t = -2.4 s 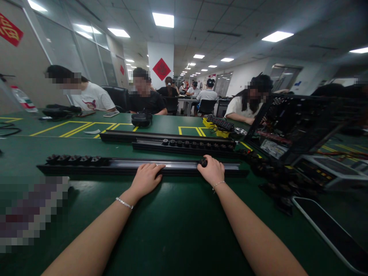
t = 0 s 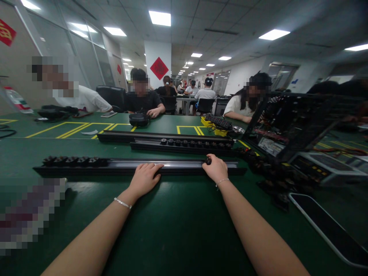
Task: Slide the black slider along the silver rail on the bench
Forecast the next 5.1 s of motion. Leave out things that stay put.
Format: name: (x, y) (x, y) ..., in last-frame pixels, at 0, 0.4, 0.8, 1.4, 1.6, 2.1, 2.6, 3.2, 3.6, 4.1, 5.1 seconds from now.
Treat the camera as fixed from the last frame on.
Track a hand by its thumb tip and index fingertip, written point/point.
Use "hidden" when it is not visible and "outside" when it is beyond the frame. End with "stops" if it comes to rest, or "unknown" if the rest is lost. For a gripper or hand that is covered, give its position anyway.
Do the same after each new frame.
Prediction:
black slider: (208, 160) (209, 161) (210, 161) (213, 160) (214, 160) (216, 160) (216, 160) (220, 160) (222, 160) (223, 160) (229, 160)
right hand: (205, 163)/(206, 156) (207, 163)/(206, 157) (207, 163)/(206, 159) (209, 161)/(212, 154) (211, 161)/(213, 154) (212, 162)/(214, 155) (213, 162)/(215, 154) (216, 162)/(220, 154) (218, 162)/(223, 154) (220, 162)/(226, 155) (224, 162)/(229, 156)

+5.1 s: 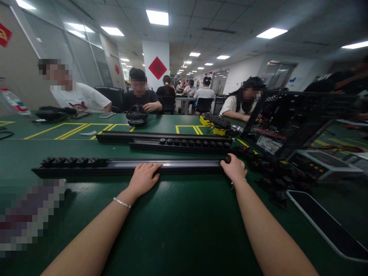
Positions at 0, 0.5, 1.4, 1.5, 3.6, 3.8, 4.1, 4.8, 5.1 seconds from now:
black slider: (228, 159) (229, 158) (234, 158) (234, 159) hidden (272, 160) hidden hidden hidden
left hand: (158, 173)/(162, 165) (158, 173)/(162, 165) (158, 173)/(161, 166) (158, 173)/(161, 166) (157, 173)/(160, 166) (158, 173)/(160, 166) (142, 162)/(141, 155) (117, 162)/(107, 158) (117, 162)/(107, 158)

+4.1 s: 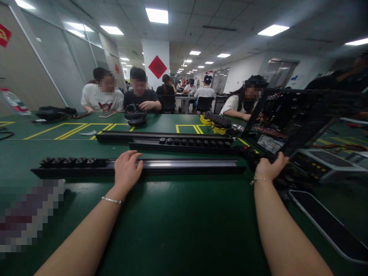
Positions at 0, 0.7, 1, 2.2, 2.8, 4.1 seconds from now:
black slider: (102, 163) hidden hidden (104, 162) (107, 161) (114, 162)
left hand: (141, 162)/(141, 155) (117, 162)/(106, 158) (117, 162)/(106, 158) (111, 162)/(99, 156) (114, 162)/(106, 158) (121, 162)/(116, 159)
right hand: (264, 160)/(279, 153) (215, 158)/(214, 150) (205, 162)/(202, 158) stops

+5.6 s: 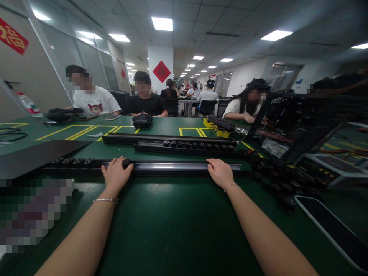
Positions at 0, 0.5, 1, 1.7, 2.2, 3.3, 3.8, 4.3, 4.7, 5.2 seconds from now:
black slider: (126, 163) (131, 162) (134, 161) (137, 161) (138, 162) (143, 163) (146, 163) (148, 163) (148, 163) (152, 163)
left hand: (131, 163)/(127, 159) (135, 163)/(131, 158) (136, 164)/(133, 158) (139, 166)/(136, 158) (139, 166)/(136, 159) (144, 166)/(141, 161) (145, 166)/(144, 163) (148, 167)/(144, 162) (150, 168)/(145, 162) (153, 169)/(149, 162)

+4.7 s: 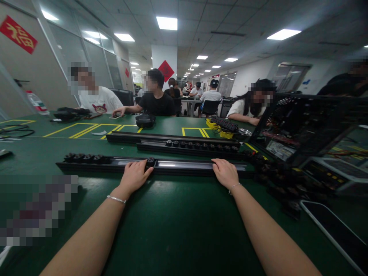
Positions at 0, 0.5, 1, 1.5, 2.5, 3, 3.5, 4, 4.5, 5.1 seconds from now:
black slider: (151, 163) (154, 162) (155, 163) (156, 162) (159, 162) (161, 163) (162, 162) (165, 163) (167, 163) (170, 163)
left hand: (152, 168)/(148, 161) (156, 169)/(151, 161) (156, 169)/(152, 161) (157, 169)/(153, 161) (158, 165)/(156, 164) (158, 165)/(156, 163) (159, 166)/(159, 162) (162, 167)/(161, 162) (166, 170)/(164, 163) (168, 171)/(166, 162)
right hand: (215, 164)/(211, 161) (214, 164)/(211, 161) (215, 164)/(211, 161) (214, 164)/(211, 160) (205, 169)/(205, 172) (206, 169)/(205, 173) (205, 169)/(204, 173) (206, 168)/(204, 173) (206, 169)/(205, 173) (196, 173)/(193, 168)

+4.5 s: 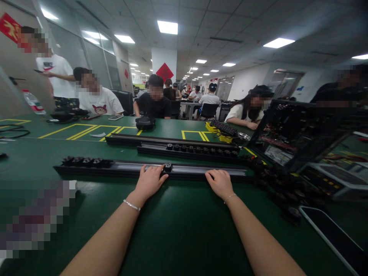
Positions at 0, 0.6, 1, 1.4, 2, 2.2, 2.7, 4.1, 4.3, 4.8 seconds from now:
black slider: (168, 167) (171, 167) (173, 167) (174, 167) (177, 167) (178, 167) (180, 167) (186, 167) (187, 168) (190, 168)
right hand: (207, 173)/(206, 177) (198, 178)/(195, 172) (180, 182)/(175, 171) (182, 182)/(176, 171) (186, 182)/(180, 171) (187, 182)/(181, 171) (188, 181)/(183, 172) (193, 179)/(189, 173) (194, 178)/(190, 173) (196, 177)/(192, 174)

